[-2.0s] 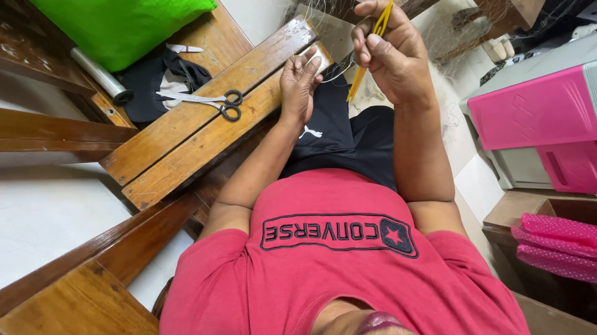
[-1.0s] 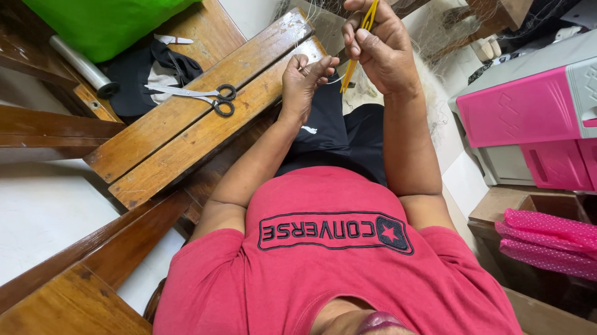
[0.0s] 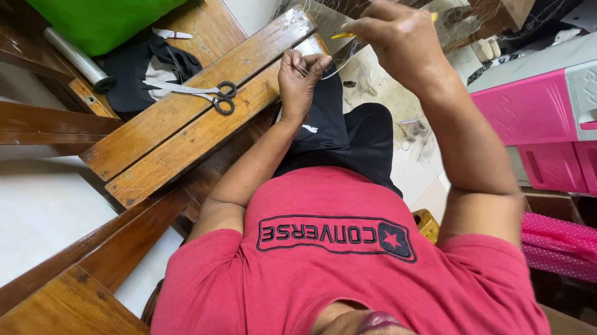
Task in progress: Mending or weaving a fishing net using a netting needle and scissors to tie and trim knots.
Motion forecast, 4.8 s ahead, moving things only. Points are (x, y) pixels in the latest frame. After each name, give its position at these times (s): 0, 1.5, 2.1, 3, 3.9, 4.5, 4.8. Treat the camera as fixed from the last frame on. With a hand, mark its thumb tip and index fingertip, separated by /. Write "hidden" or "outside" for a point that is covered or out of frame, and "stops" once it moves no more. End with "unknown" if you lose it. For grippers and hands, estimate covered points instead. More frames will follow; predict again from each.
yellow netting needle: (384, 27) (331, 87) (361, 117) (319, 76) (365, 83) (355, 55) (346, 59)
clear fishing net with white edge cord: (326, 67) (328, 65) (328, 68) (321, 37) (338, 62) (329, 65) (328, 66)
left hand: (326, 61)/(300, 63) (329, 61)/(305, 65) (330, 65)/(306, 67) (327, 73)/(309, 72) (335, 64)/(313, 68) (331, 66)/(304, 69) (332, 66)/(305, 69)
right hand: (352, 26)/(345, 26) (325, 130)/(320, 129) (374, 109)/(377, 106) (333, 43)/(330, 36) (364, 89)/(362, 71) (349, 51)/(350, 49) (344, 54)/(345, 51)

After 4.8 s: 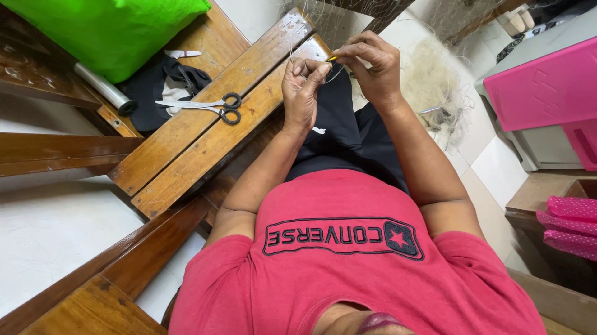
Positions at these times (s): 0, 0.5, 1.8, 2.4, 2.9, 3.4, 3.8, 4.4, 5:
yellow netting needle: (338, 58) (323, 66) (369, 123) (370, 153) (314, 118) (372, 46) (368, 55) (342, 60) (371, 95)
left hand: (326, 67)/(300, 73) (326, 67)/(303, 74) (324, 68)/(300, 74) (328, 68)/(311, 70) (336, 71)/(317, 80) (329, 70)/(305, 76) (327, 70)/(300, 76) (327, 74)/(302, 78) (328, 71)/(313, 71)
right hand: (336, 53)/(336, 50) (325, 58)/(324, 56) (356, 122)/(360, 105) (342, 158)/(332, 154) (281, 122)/(270, 113) (352, 46)/(334, 16) (358, 42)/(361, 25) (342, 58)/(350, 30) (374, 97)/(380, 94)

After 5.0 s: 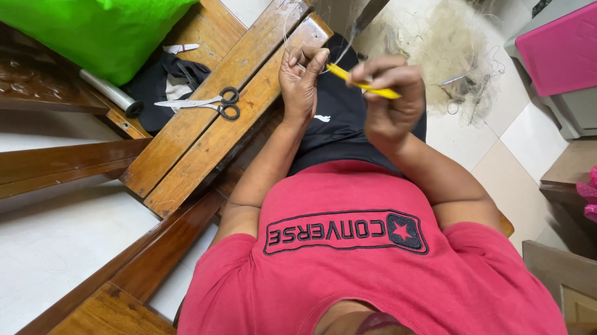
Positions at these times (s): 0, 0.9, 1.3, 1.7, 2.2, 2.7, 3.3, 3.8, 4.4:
yellow netting needle: (364, 84) (369, 135) (366, 130) (338, 134) (363, 61) (341, 54) (352, 44) (357, 36) (347, 72)
clear fishing net with white edge cord: (326, 54) (327, 49) (314, 49) (324, 53) (322, 55) (309, 52) stops
left hand: (324, 55)/(308, 57) (321, 49)/(296, 59) (298, 53)/(280, 60) (314, 69)/(299, 65) (315, 64)/(296, 63) (312, 64)/(297, 63) (310, 63)/(293, 65) (299, 57)/(287, 66) (289, 55)/(282, 67)
right hand: (367, 86)/(375, 82) (345, 132)/(339, 132) (340, 133)/(334, 126) (317, 145)/(301, 129) (351, 54)/(346, 60) (331, 46)/(335, 36) (366, 34)/(358, 34) (351, 36)/(356, 25) (329, 72)/(326, 70)

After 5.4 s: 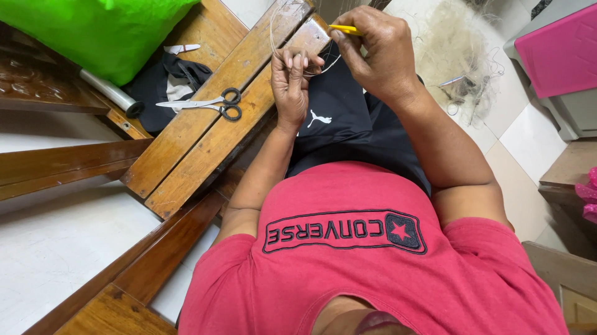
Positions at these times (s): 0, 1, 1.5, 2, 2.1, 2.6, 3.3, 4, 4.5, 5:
yellow netting needle: (350, 30) (385, 46) (382, 62) (332, 102) (344, 71) (323, 68) (320, 62) (329, 59) (310, 66) (410, 14)
clear fishing net with white edge cord: (317, 61) (319, 60) (319, 58) (321, 62) (320, 63) (310, 59) (307, 57) (293, 50) (293, 47) (309, 51)
left hand: (298, 58)/(294, 65) (297, 61)/(293, 66) (310, 61)/(300, 40) (275, 55)/(292, 57) (273, 54)/(292, 57) (289, 62)/(301, 61) (273, 57)/(304, 63) (270, 50)/(304, 54) (292, 53)/(307, 48) (287, 54)/(290, 59)
right hand: (334, 29)/(337, 31) (366, 35)/(365, 47) (361, 57)/(359, 62) (326, 102)/(318, 103) (333, 79)/(331, 83) (328, 59)/(333, 69) (326, 53)/(335, 63) (311, 56)/(315, 51) (308, 63)/(306, 57) (385, 22)/(397, 1)

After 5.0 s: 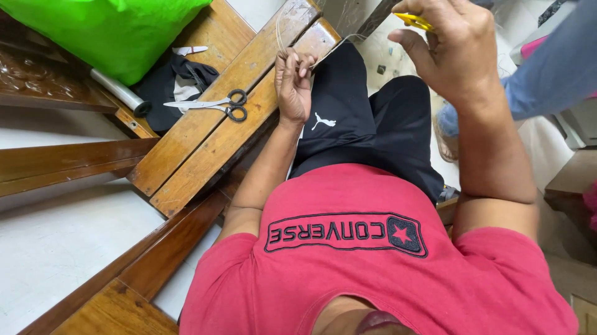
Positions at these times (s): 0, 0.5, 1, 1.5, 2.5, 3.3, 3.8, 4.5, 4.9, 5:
yellow netting needle: (416, 21) (454, 22) (387, 8) (351, 46) (280, 119) (293, 166) (347, 43) (329, 56) (381, 82) (402, 84)
clear fishing net with white edge cord: (315, 56) (305, 56) (324, 57) (325, 52) (327, 60) (325, 59) (324, 63) (310, 59) (322, 64) (324, 64)
left hand: (293, 58)/(296, 63) (270, 49)/(281, 56) (300, 60)/(303, 63) (304, 63)/(308, 64) (301, 58)/(304, 63) (316, 59)/(300, 66) stops
right hand: (390, 29)/(404, 9) (424, 21)/(425, 25) (405, 22)/outside outside/(364, 9) (267, 128)/(269, 133) (293, 166)/(289, 168) (342, 42)/(342, 38) (318, 57)/(320, 47) (389, 79)/(393, 75) (409, 70)/(414, 68)

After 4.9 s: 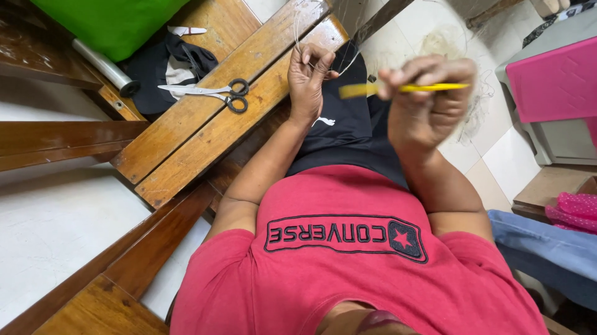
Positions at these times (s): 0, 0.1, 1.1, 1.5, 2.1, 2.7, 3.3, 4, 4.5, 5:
yellow netting needle: (407, 88) (425, 92) (391, 133) (361, 124) (356, 131) (359, 137) (365, 139) (410, 12) (386, 20) (346, 27)
clear fishing net with white edge cord: (334, 61) (336, 62) (341, 57) (345, 56) (346, 57) (339, 55) (350, 35) (345, 32) (343, 30) (329, 17)
left hand: (330, 56)/(309, 63) (331, 56)/(310, 63) (337, 58)/(315, 62) (342, 58)/(318, 65) (345, 56)/(319, 63) (330, 53)/(306, 67) (346, 53)/(313, 63) (337, 40)/(310, 58) (338, 38)/(309, 56) (327, 35)/(303, 54)
right hand: (417, 87)/(419, 82) (435, 79)/(439, 77) (366, 132)/(356, 111) (343, 128)/(326, 113) (339, 135)/(326, 126) (353, 138)/(338, 131) (343, 146)/(328, 135) outside outside (326, 24)/(323, 15)

